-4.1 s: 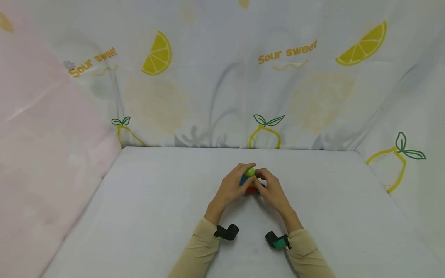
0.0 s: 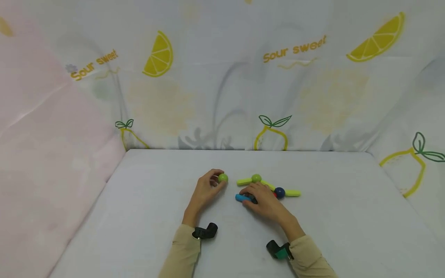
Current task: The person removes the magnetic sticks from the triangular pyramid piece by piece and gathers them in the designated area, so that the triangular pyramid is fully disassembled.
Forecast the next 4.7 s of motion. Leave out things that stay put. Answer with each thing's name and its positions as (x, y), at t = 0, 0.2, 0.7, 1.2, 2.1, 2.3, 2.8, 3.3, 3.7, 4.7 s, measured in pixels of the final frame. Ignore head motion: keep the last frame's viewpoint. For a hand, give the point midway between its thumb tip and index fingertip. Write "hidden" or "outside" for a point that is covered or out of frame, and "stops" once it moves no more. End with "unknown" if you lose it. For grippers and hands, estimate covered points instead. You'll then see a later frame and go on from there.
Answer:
green magnetic ball: (223, 178) (226, 171) (236, 160) stops
blue magnetic stick: (243, 198) (243, 198) (243, 199) (244, 199) (243, 200) (242, 200) (217, 184) (207, 179) stops
left hand: (221, 178) (224, 170) (234, 160) (231, 160) (245, 203) (244, 203) (220, 186) (208, 180) (208, 178) (248, 185)
right hand: (238, 200) (237, 199) (245, 199) (249, 204) (250, 202) (249, 202) (252, 202) (252, 203) (254, 200) (254, 180)

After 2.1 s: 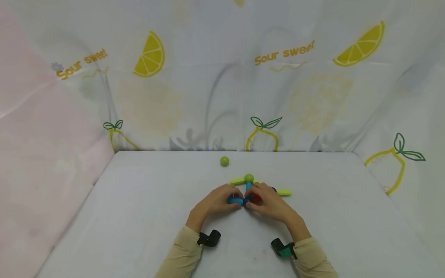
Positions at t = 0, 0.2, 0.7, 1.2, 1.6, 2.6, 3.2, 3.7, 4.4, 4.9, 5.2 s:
navy magnetic ball: (248, 202) (248, 202) (250, 202) (250, 203) (251, 204) (253, 208) (253, 208) (253, 208) (253, 208) (253, 210) (252, 211)
blue magnetic stick: (236, 201) (235, 201) (210, 185) (199, 181) stops
blue magnetic stick: (248, 187) (248, 187) (248, 187) (248, 187) (248, 187) (248, 187) (248, 187) (248, 187) (248, 187) (253, 196) (253, 197)
lime green magnetic stick: (237, 181) (237, 181) (237, 181) (237, 181) (237, 181) (239, 185) (238, 185) (231, 187) (201, 185) stops
red magnetic stick: (257, 198) (257, 198) (257, 198) (257, 198) (257, 198) (257, 198) (257, 198) (257, 198) (257, 198) (265, 203) (265, 204)
left hand: (238, 204) (237, 204) (212, 187) (201, 181) (201, 180) (240, 185) (239, 185) (231, 188) (201, 187) (199, 187) (209, 181)
right hand: (242, 202) (242, 202) (245, 202) (245, 203) (246, 201) (246, 181) (246, 181) (246, 181) (249, 183) (249, 188) (247, 189)

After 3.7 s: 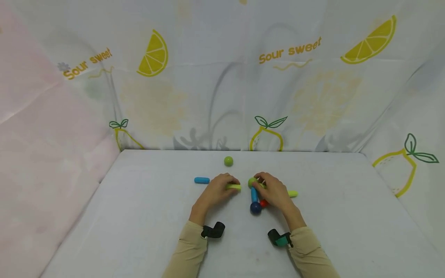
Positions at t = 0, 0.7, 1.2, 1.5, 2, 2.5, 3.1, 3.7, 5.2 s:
green magnetic ball: (252, 182) (253, 182) (250, 185) (249, 186) (248, 186) (243, 188) (243, 187) (241, 179) (238, 161)
blue magnetic stick: (254, 195) (254, 195) (254, 198) (253, 199) (251, 200) (250, 200) (248, 197) (247, 200) (246, 201)
lime green magnetic stick: (234, 187) (203, 184) stops
left hand: (235, 188) (204, 186) (202, 187) (212, 180) (249, 185) (243, 187) (241, 187) (239, 179) (237, 160)
right hand: (249, 181) (252, 183) (252, 188) (250, 189) (250, 189) (253, 186) (245, 199) (241, 201) (240, 202)

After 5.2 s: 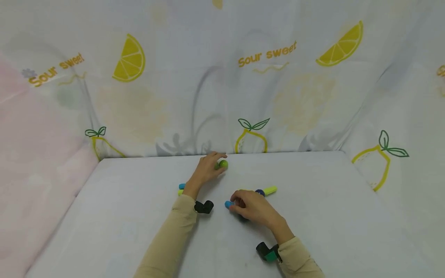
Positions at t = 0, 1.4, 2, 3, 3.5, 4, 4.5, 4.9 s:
navy magnetic ball: hidden (235, 207) (238, 205) (239, 208) (239, 208) (235, 207) (229, 203) (211, 185)
blue magnetic stick: (231, 205) (223, 205) (193, 197) (187, 199) stops
lime green magnetic stick: (270, 190) (280, 205) (284, 205) hidden hidden hidden hidden hidden
left hand: (222, 164) (225, 207) (194, 198) (189, 197) (235, 206) (236, 208) (232, 206) (213, 186)
right hand: (227, 206) (233, 207) (236, 206) (241, 205) (242, 208) (238, 208) (234, 209) (233, 213)

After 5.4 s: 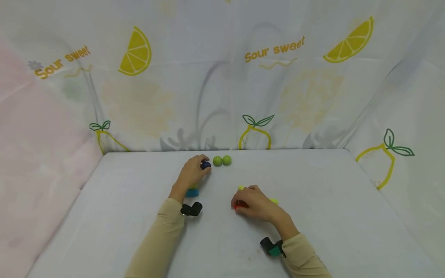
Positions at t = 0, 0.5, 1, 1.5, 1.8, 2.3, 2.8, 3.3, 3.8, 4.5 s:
navy magnetic ball: hidden hidden (254, 195) (250, 190) (244, 188) (241, 193) stops
lime green magnetic stick: (242, 188) (241, 189) (240, 191) (237, 194) (233, 195) (232, 201) (234, 202) (231, 202) (226, 206) (200, 196)
lime green magnetic stick: (274, 202) (273, 200) (265, 191) (258, 183) (244, 177) (232, 184) (232, 186) stops
red magnetic stick: (240, 205) (241, 206) (242, 208) (247, 203) (248, 198) (253, 192) stops
left hand: (206, 165) (206, 159) (232, 180) (235, 195) (231, 197) (229, 205) (230, 207) (228, 206) (222, 209) (195, 198)
right hand: (231, 211) (230, 212) (236, 200) (244, 210) (247, 204) (254, 193) (240, 195) stops

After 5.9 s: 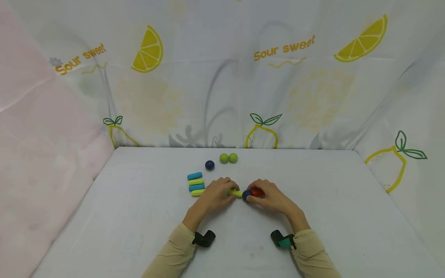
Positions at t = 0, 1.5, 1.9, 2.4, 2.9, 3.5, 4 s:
lime green magnetic stick: (236, 193) (206, 200) (202, 199) (204, 198) (198, 199) stops
left hand: (234, 195) (202, 201) (197, 201) (199, 198) (236, 195) (243, 195) (246, 189)
right hand: (244, 196) (243, 195) (243, 195) (246, 197) (253, 199) stops

